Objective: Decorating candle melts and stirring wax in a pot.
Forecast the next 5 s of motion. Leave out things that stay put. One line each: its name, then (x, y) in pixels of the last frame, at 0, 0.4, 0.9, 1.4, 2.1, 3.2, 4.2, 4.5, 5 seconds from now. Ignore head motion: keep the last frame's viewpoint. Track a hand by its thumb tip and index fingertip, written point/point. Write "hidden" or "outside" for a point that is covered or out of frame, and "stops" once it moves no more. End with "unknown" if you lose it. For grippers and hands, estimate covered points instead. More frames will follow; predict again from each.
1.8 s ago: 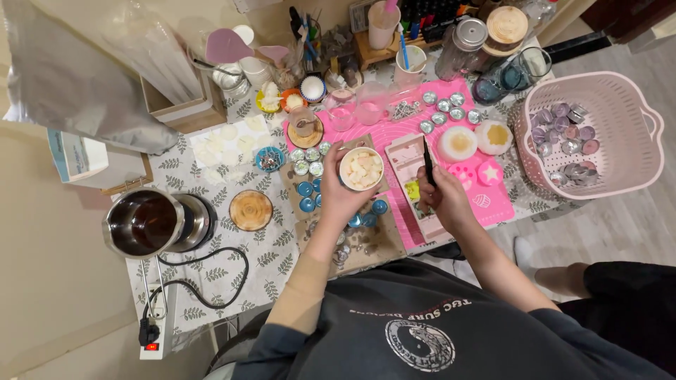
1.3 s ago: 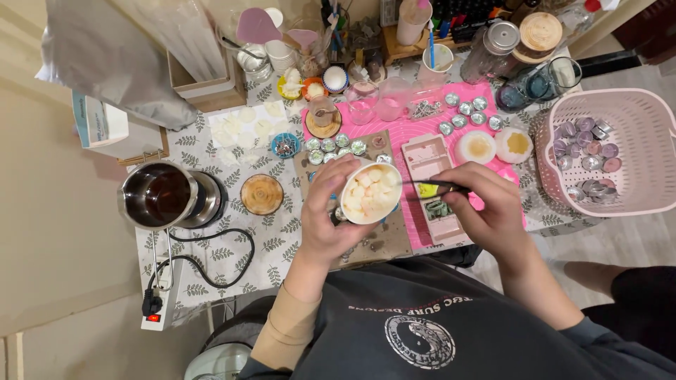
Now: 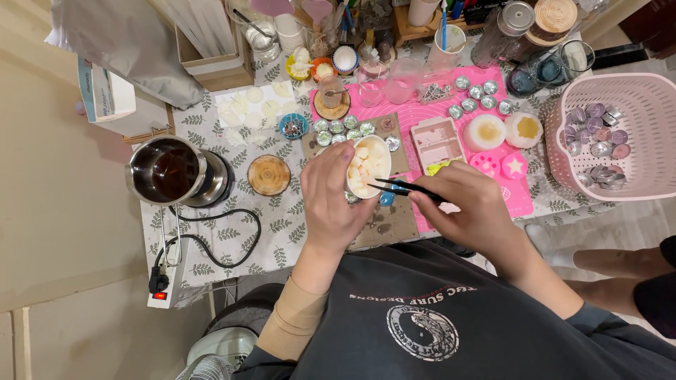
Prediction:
paper cup of wax chunks: (368, 167) (335, 161) (264, 182) (254, 190) (257, 189) (262, 188) (265, 187) (268, 187) (322, 183)
black tweezers: (407, 189) (419, 170) (352, 160) (341, 163) (335, 167) (332, 172) (332, 175) (339, 157) (342, 181)
small pale wax chunk: hidden (382, 164) (331, 164) (320, 173) (319, 176) (317, 174) (317, 178) (302, 180) (302, 180)
left hand: (380, 183)/(348, 148) (354, 174)/(299, 139) (289, 190)/(223, 166) (280, 196)/(213, 177) (283, 197)/(219, 175) (286, 195)/(225, 171) (288, 195)/(227, 170) (292, 195)/(230, 169) (339, 203)/(292, 160)
right hand: (412, 195)/(416, 183) (433, 173)/(431, 170) (359, 159)/(361, 157) (342, 166)/(344, 163) (340, 169)/(340, 164) (340, 175)/(345, 170) (341, 176)/(342, 169) (348, 164)/(346, 154) (355, 187)/(349, 170)

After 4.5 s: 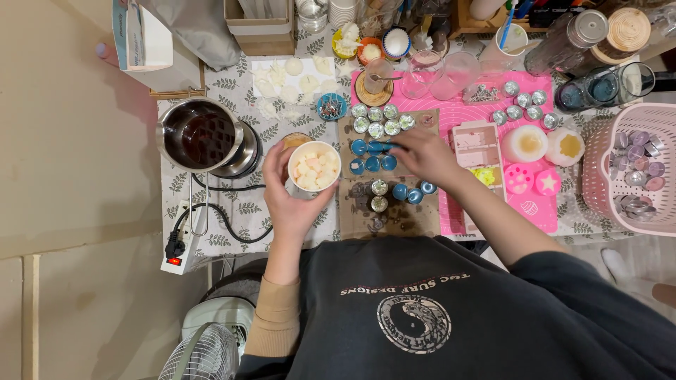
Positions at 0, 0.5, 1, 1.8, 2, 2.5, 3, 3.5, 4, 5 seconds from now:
paper cup of wax chunks: (315, 168) (380, 176) (391, 181) (317, 164) (306, 166) (307, 177) (321, 178) (322, 177) (325, 178) (370, 177)
black tweezers: (383, 148) (407, 179) (413, 192) (415, 145) (393, 154) (374, 157) (371, 157) (372, 156) (373, 158) (389, 176)
small pale wax chunk: hidden hidden hidden (393, 148) (381, 157) (366, 162) (364, 163) (364, 162) (363, 161) hidden
left hand: (336, 181)/(280, 142) (389, 199)/(356, 147) (398, 204)/(373, 154) (340, 179)/(284, 137) (327, 180)/(270, 143) (328, 192)/(270, 152) (341, 196)/(288, 151) (343, 195)/(289, 150) (344, 197)/(293, 150) (378, 198)/(348, 150)
right hand: (392, 157)/(391, 146) (419, 188)/(418, 169) (425, 201)/(422, 183) (431, 150)/(432, 139) (407, 155)/(407, 146) (386, 155)/(383, 147) (391, 151)/(380, 145) (388, 156)/(380, 145) (385, 158)/(383, 151) (402, 182)/(401, 167)

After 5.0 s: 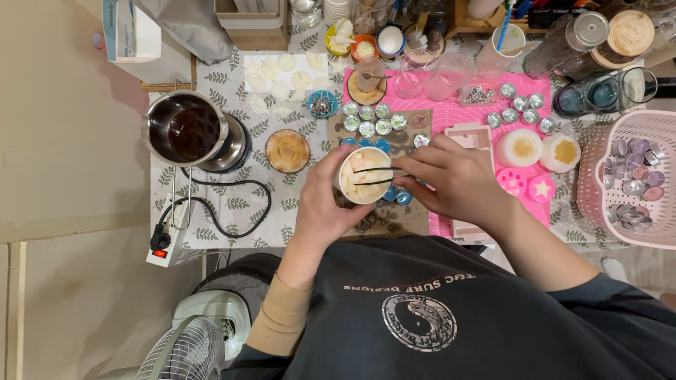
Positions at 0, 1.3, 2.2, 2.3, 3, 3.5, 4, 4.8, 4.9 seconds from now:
paper cup of wax chunks: (365, 175) (368, 177) (368, 177) (369, 176) (367, 174) (305, 157) (306, 158) (318, 160) (319, 160)
black tweezers: (384, 175) (392, 177) (391, 182) (391, 180) (420, 170) (425, 152) (404, 163) stops
small pale wax chunk: hidden hidden hidden hidden (376, 172) (397, 147) (382, 162) stops
left hand: (374, 197)/(343, 148) (376, 198)/(348, 148) (379, 196)/(346, 151) (378, 196)/(347, 151) (377, 194)/(342, 148) (330, 171)/(267, 133) (331, 174)/(267, 134) (339, 177)/(281, 135) (340, 176)/(282, 134)
right hand: (397, 181)/(396, 166) (405, 184)/(406, 164) (405, 192)/(406, 176) (406, 192)/(408, 176) (438, 172)/(432, 167) (436, 153)/(434, 152) (409, 162)/(410, 163) (405, 166)/(410, 164) (404, 168)/(409, 166)

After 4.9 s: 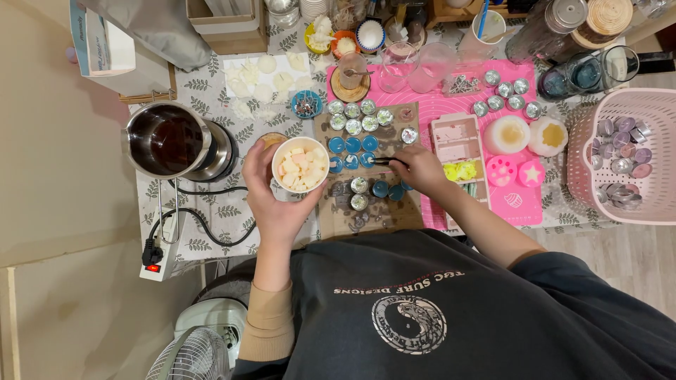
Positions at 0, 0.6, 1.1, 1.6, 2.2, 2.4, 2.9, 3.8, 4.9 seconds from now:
paper cup of wax chunks: (300, 166) (308, 167) (362, 178) (366, 185) (367, 182) (369, 182) (357, 174) (300, 169) (303, 167)
black tweezers: (388, 160) (386, 161) (403, 170) (381, 181) (384, 185) (380, 183) (399, 174) (394, 144) (396, 148)
small pale wax chunk: hidden hidden hidden hidden hidden hidden (359, 169) (371, 141) (376, 146)
left hand: (324, 180)/(259, 142) (331, 183)/(269, 142) (375, 201)/(328, 148) (379, 206)/(340, 160) (377, 203)/(344, 159) (377, 201)/(348, 159) (371, 192)/(327, 150) (323, 183)/(258, 148) (326, 180)/(261, 146)
right hand: (391, 164)/(397, 161) (391, 164)/(393, 160) (419, 177)/(420, 159) (394, 188)/(393, 169) (395, 191)/(396, 177) (389, 190)/(393, 177) (411, 178)/(412, 170) (395, 143)/(399, 146) (400, 147)/(402, 147)

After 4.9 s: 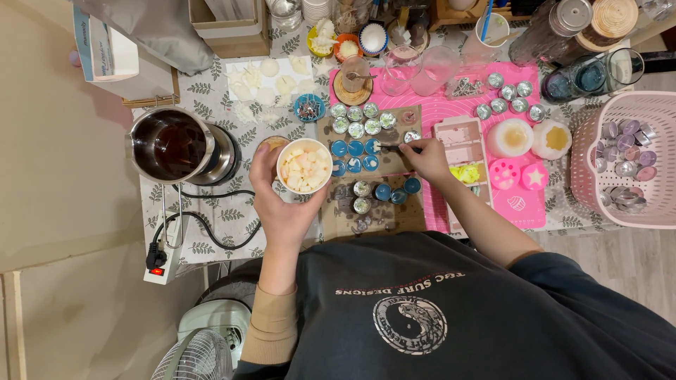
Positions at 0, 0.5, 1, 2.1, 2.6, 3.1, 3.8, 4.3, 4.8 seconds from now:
paper cup of wax chunks: (304, 167) (304, 167) (304, 168) (305, 169) (306, 168) (307, 169) (315, 172) (357, 185) (356, 186)
black tweezers: (397, 148) (395, 147) (379, 149) (378, 151) (377, 151) (375, 152) (389, 139) (374, 176) (374, 186)
small pale wax chunk: (377, 146) (375, 144) (359, 148) stops
left hand: (327, 180)/(262, 145) (327, 179)/(262, 144) (328, 180)/(263, 147) (329, 179)/(264, 146) (329, 180)/(265, 146) (331, 181)/(266, 145) (337, 187)/(272, 148) (375, 204)/(321, 159) (369, 205)/(322, 164)
right hand: (401, 147)/(404, 147) (401, 146)/(402, 146) (383, 148)/(385, 147) (382, 154)/(385, 149) (379, 156)/(383, 149) (378, 158)/(380, 151) (386, 143)/(388, 135) (394, 186)/(393, 164) (385, 193)/(389, 179)

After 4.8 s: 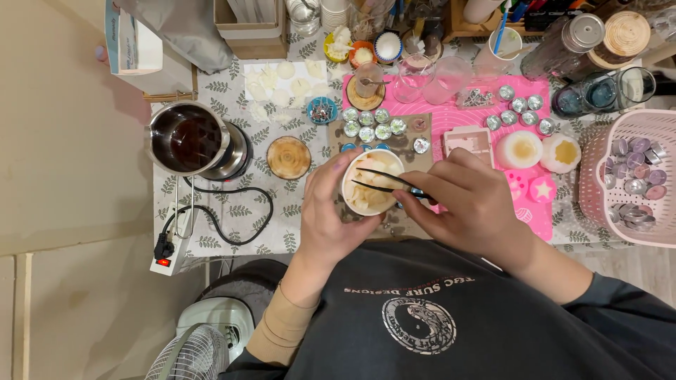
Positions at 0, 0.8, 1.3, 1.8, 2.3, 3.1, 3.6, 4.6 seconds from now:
paper cup of wax chunks: (373, 183) (378, 183) (329, 165) (318, 168) stops
black tweezers: (391, 183) (399, 183) (436, 151) (394, 146) (391, 150) (391, 152) (391, 148) (388, 156)
small pale wax chunk: hidden hidden (405, 144) (384, 147) (380, 151) stops
left hand: (384, 203)/(344, 158) (387, 204)/(353, 161) (347, 182)/(294, 143) (340, 183)/(282, 146) (339, 183)/(283, 147) stops
right hand: (401, 191)/(406, 176) (403, 192)/(408, 178) (440, 158)/(448, 149) (399, 152)/(406, 149) (395, 154)/(402, 151) (396, 155)/(401, 153) (397, 155)/(403, 154) (396, 160)/(401, 158)

